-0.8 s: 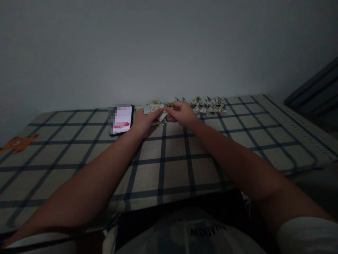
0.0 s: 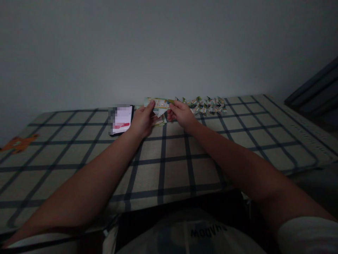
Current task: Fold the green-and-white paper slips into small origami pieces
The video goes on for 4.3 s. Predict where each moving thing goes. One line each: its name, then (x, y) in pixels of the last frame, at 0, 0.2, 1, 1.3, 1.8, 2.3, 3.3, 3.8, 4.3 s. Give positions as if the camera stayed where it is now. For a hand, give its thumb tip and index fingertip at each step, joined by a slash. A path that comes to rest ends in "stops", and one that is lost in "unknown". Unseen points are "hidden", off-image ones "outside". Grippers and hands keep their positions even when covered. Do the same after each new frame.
green-and-white paper slip: (161, 106) (160, 106) (161, 106) (160, 106) (158, 104) (158, 105) (161, 104) (163, 113) (162, 111)
left hand: (155, 100)/(157, 105) (152, 98)/(156, 104) (161, 106)/(161, 106) (161, 105)/(160, 106) (162, 105)/(158, 104) (159, 104)/(152, 96) (163, 107)/(153, 108) (167, 117)/(165, 106) unknown
right hand: (167, 103)/(169, 109) (167, 105)/(169, 109) (168, 105)/(170, 112) (165, 105)/(170, 115) (166, 101)/(166, 103) (165, 105)/(165, 103) (167, 100)/(170, 104) (166, 104)/(170, 95) (163, 103)/(166, 104)

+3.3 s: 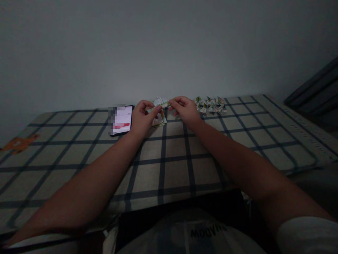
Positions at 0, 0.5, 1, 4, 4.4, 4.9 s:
green-and-white paper slip: (161, 104) (163, 114) (162, 111) (159, 109) stops
left hand: (163, 107)/(153, 108) (167, 117)/(165, 106) unknown
right hand: (167, 100)/(170, 104) (167, 104)/(170, 95) (164, 103)/(166, 104) (162, 111)/(168, 119) (163, 108)/(167, 116) (161, 112)/(168, 120)

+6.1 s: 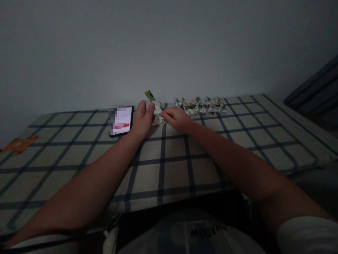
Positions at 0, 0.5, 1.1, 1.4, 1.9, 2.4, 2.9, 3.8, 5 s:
green-and-white paper slip: (156, 108) (159, 109) (165, 109) (164, 109) (160, 109) (160, 109) (160, 109) (164, 110) (164, 112)
left hand: (155, 103)/(152, 108) (160, 106)/(156, 110) (164, 108)/(162, 113) (164, 110)/(161, 104) (163, 111)/(165, 106) (163, 109)/(165, 106) (162, 109)/(164, 107) (161, 110)/(161, 98) (163, 108)/(161, 112)
right hand: (159, 115)/(167, 121) (160, 114)/(170, 121) (167, 108)/(171, 112) (166, 107)/(170, 112) (161, 113)/(165, 112) (161, 114)/(163, 109) (162, 113)/(160, 107) (171, 110)/(163, 108) (164, 106)/(168, 109)

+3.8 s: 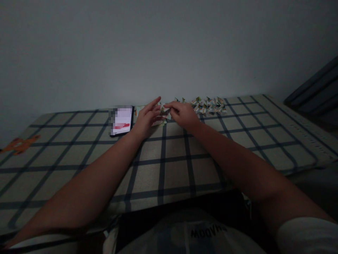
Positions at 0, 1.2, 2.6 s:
left hand: (162, 111)/(161, 99) (164, 108)/(161, 112) (165, 110)/(163, 108)
right hand: (171, 110)/(163, 108) (165, 106)/(168, 109) (170, 112)/(164, 111)

